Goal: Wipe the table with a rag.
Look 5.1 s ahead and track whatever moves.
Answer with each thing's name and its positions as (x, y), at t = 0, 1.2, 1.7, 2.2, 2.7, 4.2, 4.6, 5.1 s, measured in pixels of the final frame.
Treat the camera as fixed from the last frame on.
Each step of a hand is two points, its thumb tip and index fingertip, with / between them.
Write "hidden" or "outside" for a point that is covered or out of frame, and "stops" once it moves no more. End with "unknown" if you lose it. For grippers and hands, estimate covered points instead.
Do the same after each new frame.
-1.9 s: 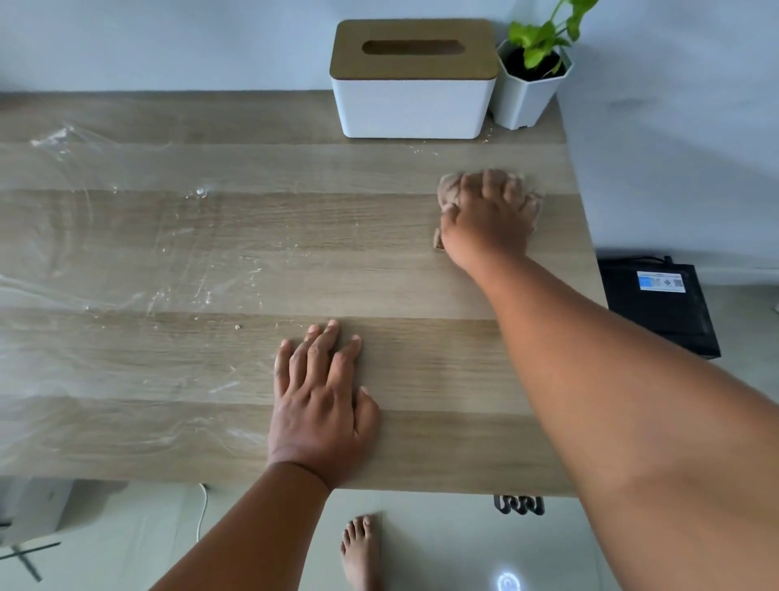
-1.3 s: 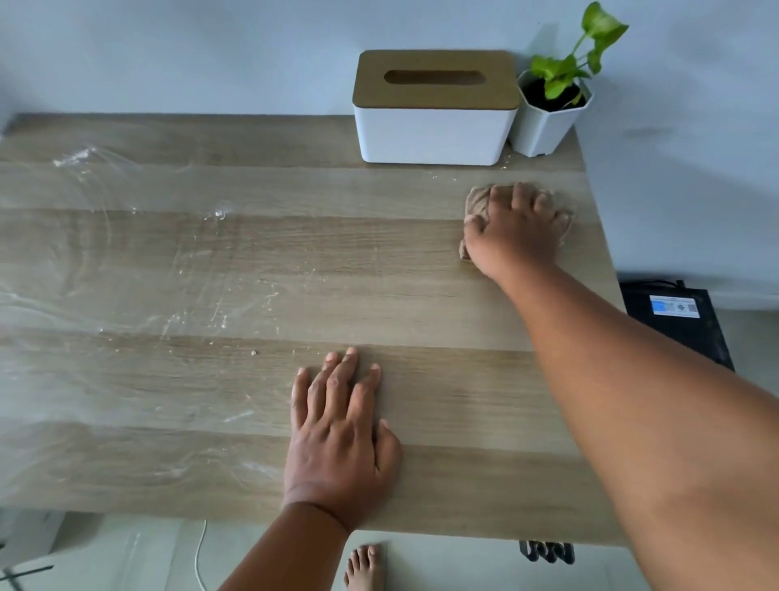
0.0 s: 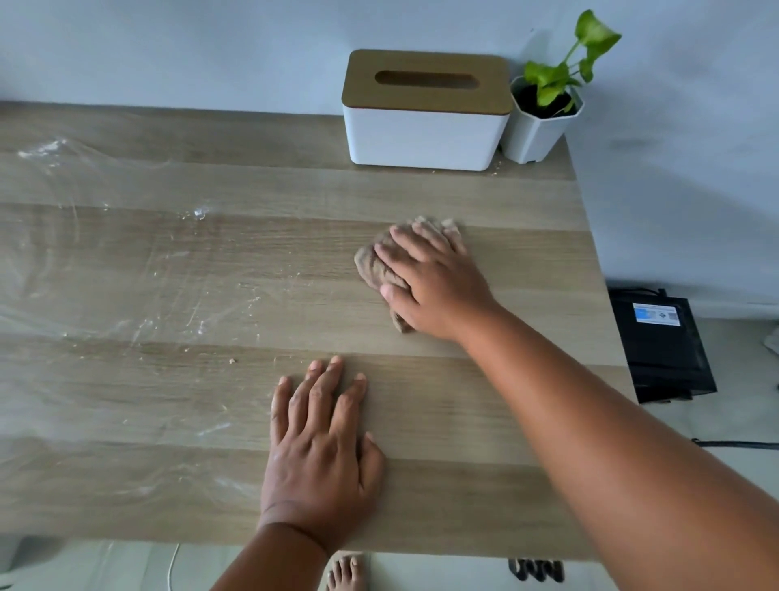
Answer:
beige rag: (409, 266) (423, 337) (452, 278) (509, 292) (421, 335) (411, 399) (243, 445) (292, 442)
left hand: (364, 441)/(356, 388) (366, 436)/(355, 388) (366, 437)/(355, 388) (365, 438)/(354, 386) (366, 440)/(355, 388) (472, 413)/(454, 358) (303, 451)/(276, 392) (345, 471)/(335, 405)
right hand: (388, 287)/(384, 251) (394, 363)/(402, 322) (413, 288)/(429, 255) (475, 299)/(487, 263) (384, 356)/(400, 315) (502, 450)/(499, 382) (457, 458)/(462, 398) (428, 371)/(436, 328)

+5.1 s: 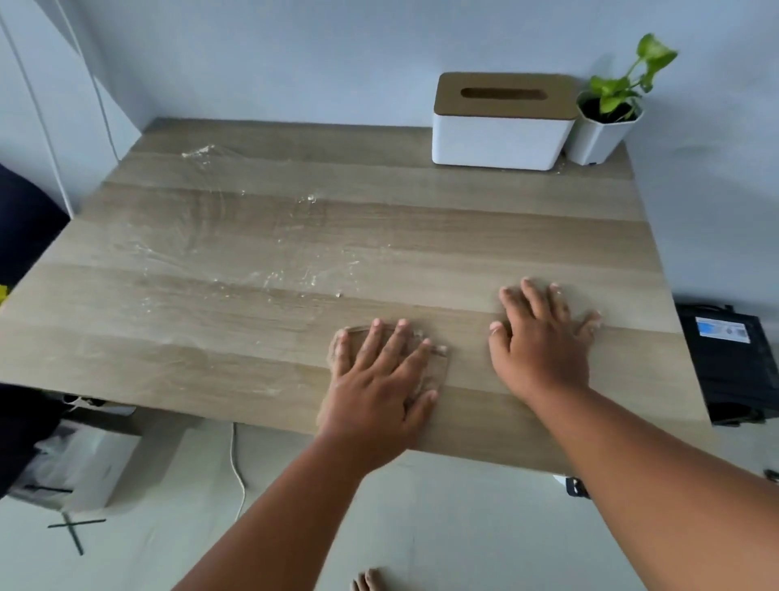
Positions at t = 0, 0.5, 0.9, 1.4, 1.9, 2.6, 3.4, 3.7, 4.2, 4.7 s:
beige rag: (385, 368) (388, 277) (326, 302) (400, 308) (394, 217) (388, 196) (404, 202) (376, 227) (432, 248) (374, 217)
left hand: (427, 393)/(419, 345) (435, 281)/(421, 248) (359, 324)/(360, 287) (425, 341)/(441, 308) (432, 224)/(426, 200) (430, 201)/(412, 178) (432, 204)/(433, 182) (392, 241)/(400, 217) (460, 267)/(465, 238) (404, 221)/(397, 199)

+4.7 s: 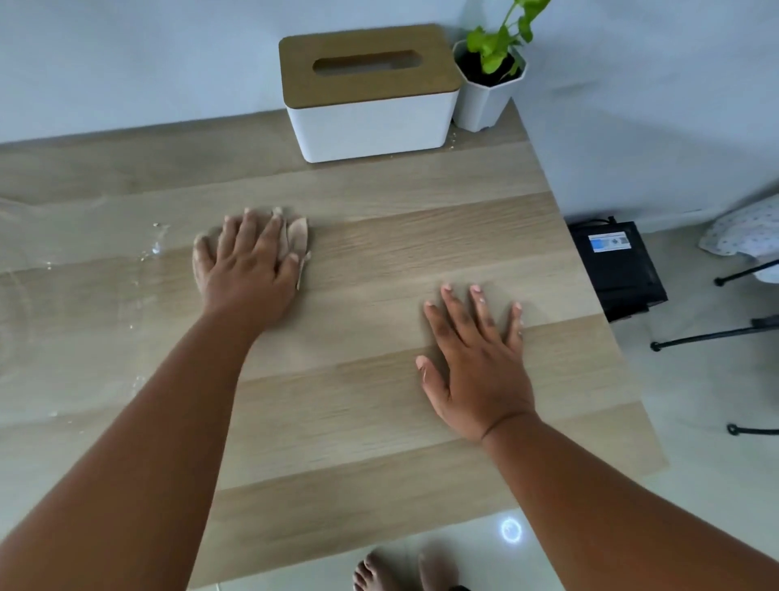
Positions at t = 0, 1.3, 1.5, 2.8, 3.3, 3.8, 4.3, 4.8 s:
beige rag: (253, 258) (321, 401) (315, 439) (146, 422) (79, 459) (137, 443) (133, 350) (109, 314)
left hand: (292, 257)/(275, 222) (366, 404)/(344, 361) (360, 447)/(339, 401) (206, 421)/(182, 372) (132, 459)/(117, 411) (177, 466)/(177, 413) (176, 362)/(175, 320) (150, 302)/(137, 268)
right hand: (423, 356)/(432, 303) (422, 361)/(427, 314) (424, 368)/(416, 335) (266, 388)/(281, 333) stops

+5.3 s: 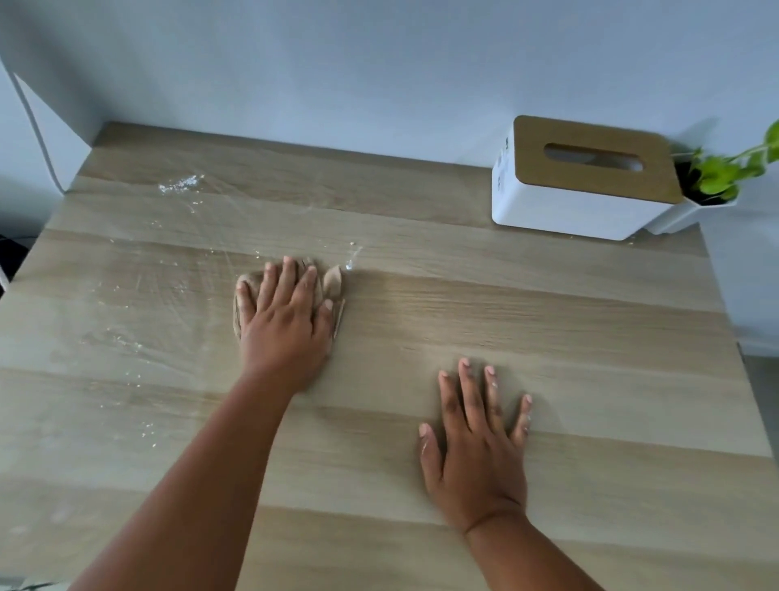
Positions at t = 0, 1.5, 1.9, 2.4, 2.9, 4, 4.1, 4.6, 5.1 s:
beige rag: (288, 306) (330, 234) (320, 346) (363, 278) (309, 287) (296, 482) (294, 498) (298, 588) (296, 560)
left hand: (325, 303)/(307, 269) (369, 237)/(359, 209) (342, 376)/(356, 337) (395, 297)/(400, 264) (343, 298)/(342, 263) (339, 495)/(333, 443) (339, 510)/(331, 455) outside/(331, 545) (342, 554)/(330, 487)
right hand: (429, 428)/(450, 374) (428, 431)/(448, 377) (427, 432)/(448, 379) (429, 429)/(449, 377) (430, 429)/(450, 378) (427, 429)/(445, 378) (427, 431)/(444, 381) (423, 444)/(437, 390) (424, 442)/(436, 389)

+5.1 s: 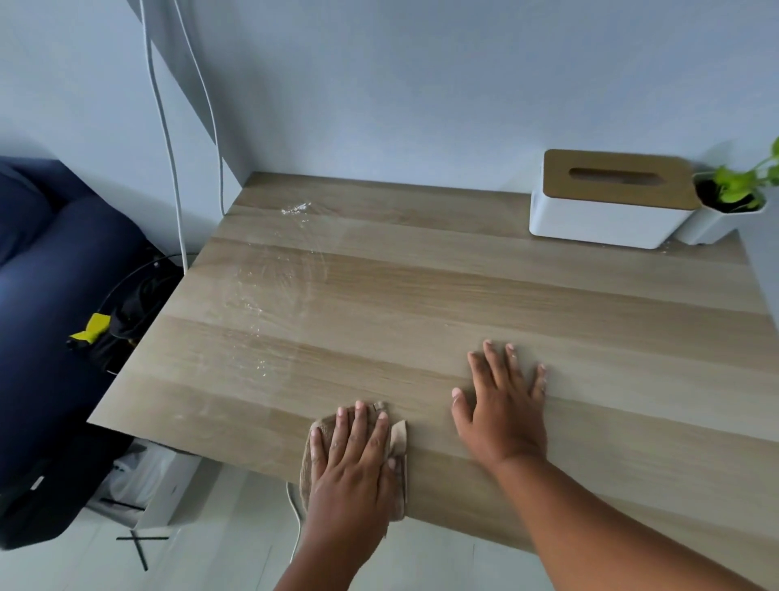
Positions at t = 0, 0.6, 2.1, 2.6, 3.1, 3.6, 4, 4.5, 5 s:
beige rag: (354, 461) (381, 343) (408, 323) (373, 438) (296, 464) (206, 432) (150, 398) (207, 388) (285, 423)
left hand: (389, 461)/(383, 417) (412, 336)/(404, 303) (445, 322)/(437, 293) (412, 439)/(398, 395) (323, 459)/(314, 418) (231, 421)/(214, 389) (179, 382)/(160, 360) (242, 369)/(236, 339) (322, 425)/(319, 385)
right hand: (460, 393)/(474, 359) (459, 396)/(477, 357) (460, 389)/(475, 351) (469, 397)/(473, 367) (393, 430)/(393, 405) (351, 376)/(361, 346) (345, 370)/(365, 338) (348, 370)/(369, 334) (350, 366)/(370, 334)

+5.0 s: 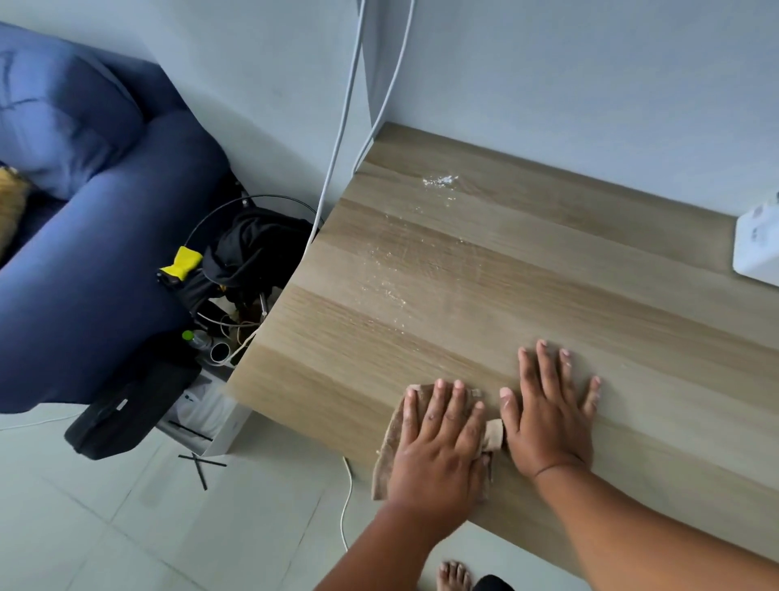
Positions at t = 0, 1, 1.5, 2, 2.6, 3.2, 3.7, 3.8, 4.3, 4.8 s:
beige rag: (435, 441) (304, 336) (359, 332) (430, 378) (376, 320) (335, 297) (375, 325) (345, 324) (364, 296) (345, 292)
left hand: (481, 455)/(474, 406) (332, 313)/(306, 289) (396, 326)/(389, 294) (470, 366)/(450, 332) (400, 333)/(395, 302) (361, 302)/(351, 275) (394, 348)/(396, 319) (367, 342)/(366, 312) (390, 303)/(376, 277) (368, 295)/(354, 273)

